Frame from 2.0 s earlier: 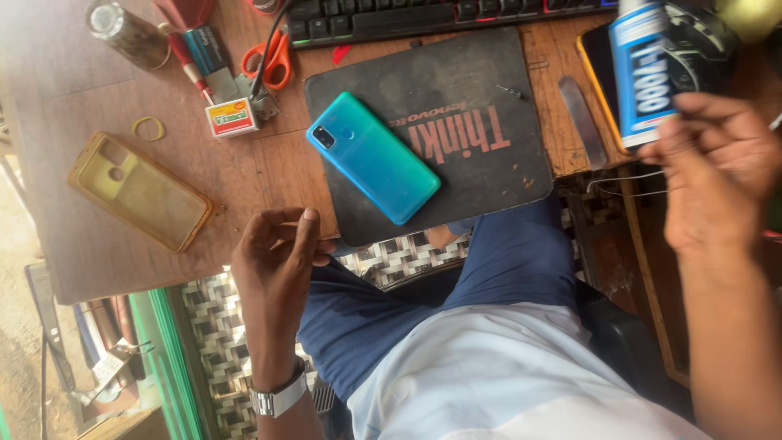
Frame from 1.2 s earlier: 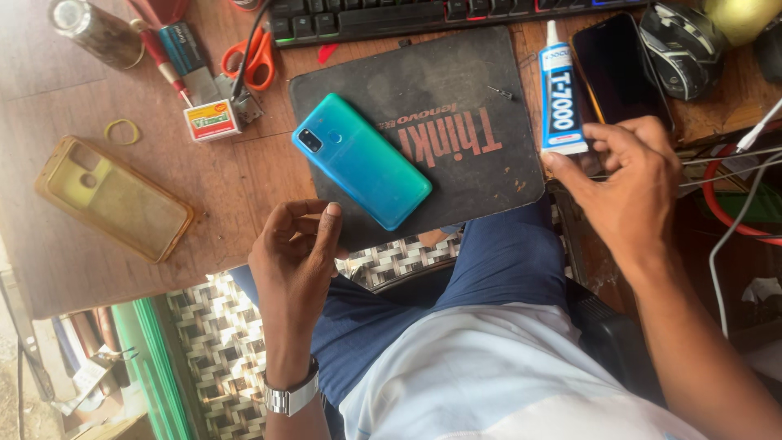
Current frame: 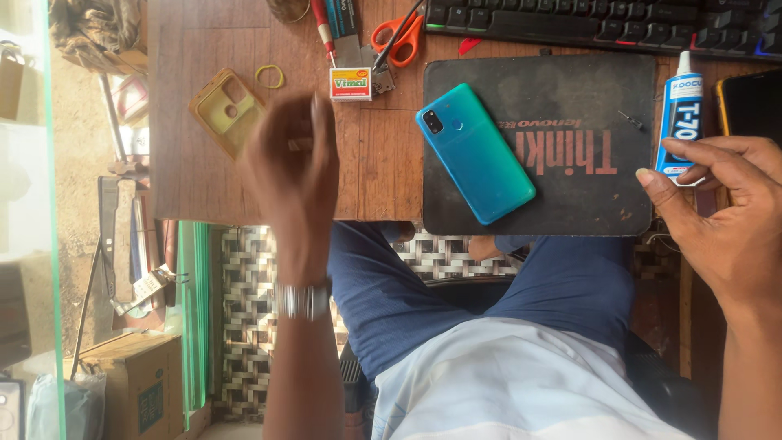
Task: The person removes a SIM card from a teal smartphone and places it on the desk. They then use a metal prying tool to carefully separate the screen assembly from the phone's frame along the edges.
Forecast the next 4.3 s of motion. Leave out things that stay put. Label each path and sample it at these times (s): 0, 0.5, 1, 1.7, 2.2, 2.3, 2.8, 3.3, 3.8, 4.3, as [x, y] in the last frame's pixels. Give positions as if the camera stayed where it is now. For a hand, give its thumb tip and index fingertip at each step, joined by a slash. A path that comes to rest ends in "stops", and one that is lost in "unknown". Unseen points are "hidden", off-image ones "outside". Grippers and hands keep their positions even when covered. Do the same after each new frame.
red and white screwdriver: [324, 29] outside [681, 210] [721, 149] stops
orange-handled scissors: [397, 37] [397, 37] [397, 37] [397, 37] [397, 37] [397, 37] [397, 37] [408, 28] [460, 66] [713, 165]
left hand: [323, 117]/[320, 119] [316, 6]/[300, 8] [665, 206]/[707, 182] [405, 140]/[390, 106] [398, 77]/[394, 46] [404, 77]/[402, 42] [391, 61]/[387, 45] [395, 53]/[382, 47] [437, 95]/[439, 89] [672, 186]/[675, 191]
right hand: [647, 177]/[671, 154] [722, 200]/[755, 184] [679, 230]/[723, 204] [727, 193]/[741, 181] [701, 203]/[703, 180] [701, 205]/[703, 182] [692, 195]/[707, 186] [672, 197]/[686, 189] [628, 226]/[634, 210] [728, 199]/[757, 176]

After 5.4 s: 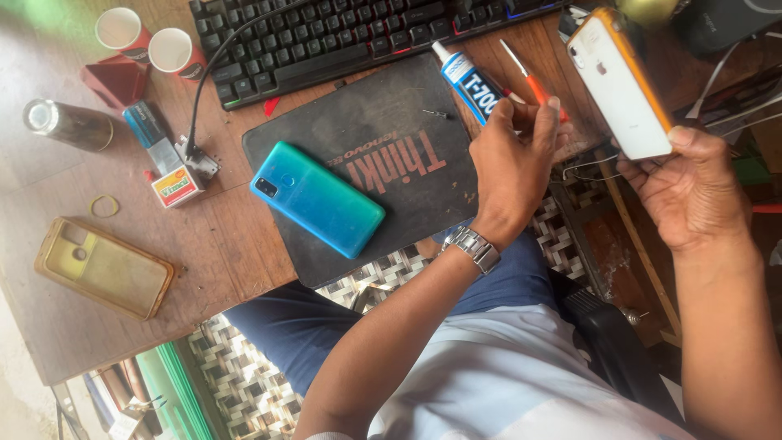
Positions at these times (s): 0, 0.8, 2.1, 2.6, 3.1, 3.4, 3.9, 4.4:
orange-handled scissors: [535, 88] [560, 81] stops
phone in orange case: [621, 86] [528, 97] [663, 64] outside outside outside outside outside
left hand: [554, 99]/[545, 119] [575, 98]/[585, 92] [638, 64]/[717, 21] outside outside outside outside outside
right hand: [678, 135]/[650, 120] [630, 185]/[685, 132] unknown

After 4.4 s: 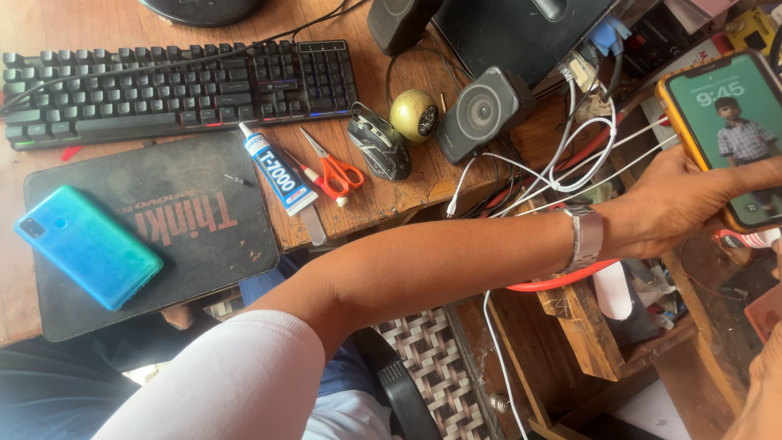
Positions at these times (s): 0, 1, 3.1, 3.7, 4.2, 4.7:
phone in orange case: [738, 141] outside outside hidden hidden hidden
white charging cable: hidden [736, 274] [730, 326] hidden hidden hidden
left hand: [781, 171]/[780, 168] outside [511, 258]/[558, 187] [241, 351]/[270, 299] outside/[10, 282] [2, 291]/[22, 258]
right hand: [775, 274]/[779, 273] outside outside unknown

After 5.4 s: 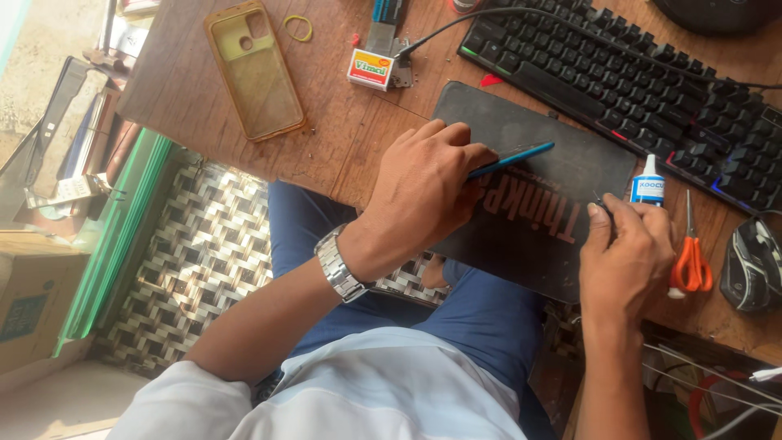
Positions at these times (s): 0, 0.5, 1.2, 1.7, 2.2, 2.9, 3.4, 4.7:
teal smartphone: [495, 165] [488, 160] [489, 199] [511, 202] [516, 206] [512, 203] stops
small SIM ejector pin: [601, 202] [592, 194] [545, 192] [552, 199] [581, 206] [559, 194] stops
left hand: [476, 187]/[493, 156] [474, 167]/[479, 140] [478, 162]/[477, 186] [505, 211]/[510, 181] [499, 215]/[506, 191] stops
right hand: [595, 207]/[608, 199] [592, 200]/[601, 202] [540, 208]/[549, 193] [554, 202]/[565, 179] [584, 207]/[591, 196] [567, 197]/[583, 197] [561, 198]/[577, 194] [560, 201]/[571, 199]

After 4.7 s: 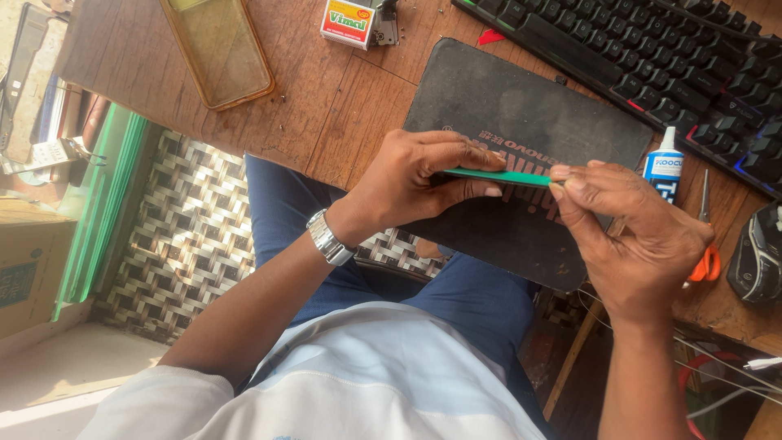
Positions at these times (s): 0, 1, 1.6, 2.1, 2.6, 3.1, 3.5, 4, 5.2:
teal smartphone: [507, 180] [513, 161] [549, 195] [540, 200] stops
small SIM ejector pin: [553, 181] [589, 191] hidden hidden [583, 196] stops
left hand: [492, 194]/[498, 168] [486, 164]/[490, 146] [498, 192]/[508, 174] [498, 145]/[505, 147] [495, 152]/[491, 151] [497, 140]/[490, 160] [499, 139]/[489, 150] [499, 140]/[490, 155] [492, 146]/[476, 144]
right hand: [560, 186]/[572, 184] [583, 185]/[593, 171] [505, 255]/[574, 182] [491, 256]/[572, 184] [477, 250]/[577, 189] [479, 250]/[576, 189] [482, 252]/[571, 190] [490, 260]/[570, 190] [486, 254]/[564, 186]

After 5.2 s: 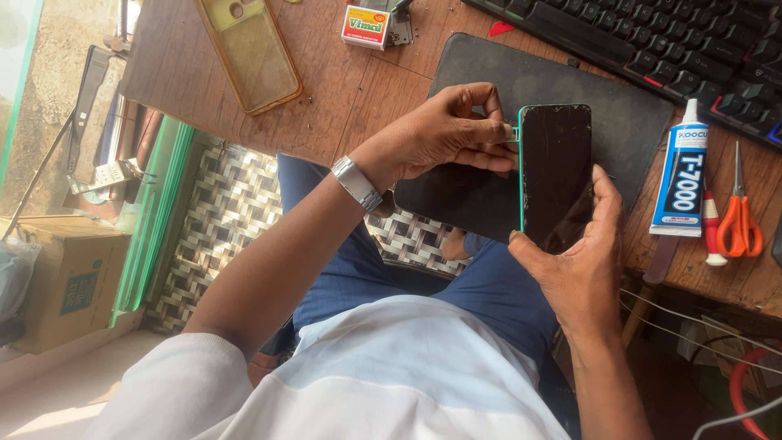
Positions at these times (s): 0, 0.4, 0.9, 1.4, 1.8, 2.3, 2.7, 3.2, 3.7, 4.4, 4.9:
teal smartphone: [556, 178] [557, 180] [552, 179] [556, 178] [557, 177] [558, 172] [558, 172] [558, 172] [561, 170] [554, 180] [536, 171]
SIM card tray: [512, 133] [510, 135] [509, 134] [511, 133] [498, 127] [287, 35] [259, 54] [274, 59] [270, 62] [261, 69] [261, 69]
left hand: [508, 129]/[492, 129] [503, 127]/[495, 118] [510, 138]/[516, 131] [509, 138]/[516, 129] [497, 125]/[494, 122] [279, 38]/[280, 39] [260, 53]/[247, 48] [267, 61]/[255, 50] [278, 36]/[265, 22] [554, 170]/[548, 97] [543, 174]/[517, 105]
right hand: [508, 235]/[584, 164] [508, 235]/[587, 163] [506, 235]/[585, 164] [505, 230]/[592, 165] [509, 227]/[590, 162] [511, 227]/[585, 159] [510, 227]/[582, 161] [509, 227]/[586, 162] [544, 244]/[567, 174] [569, 245]/[532, 201] [483, 233]/[585, 158]

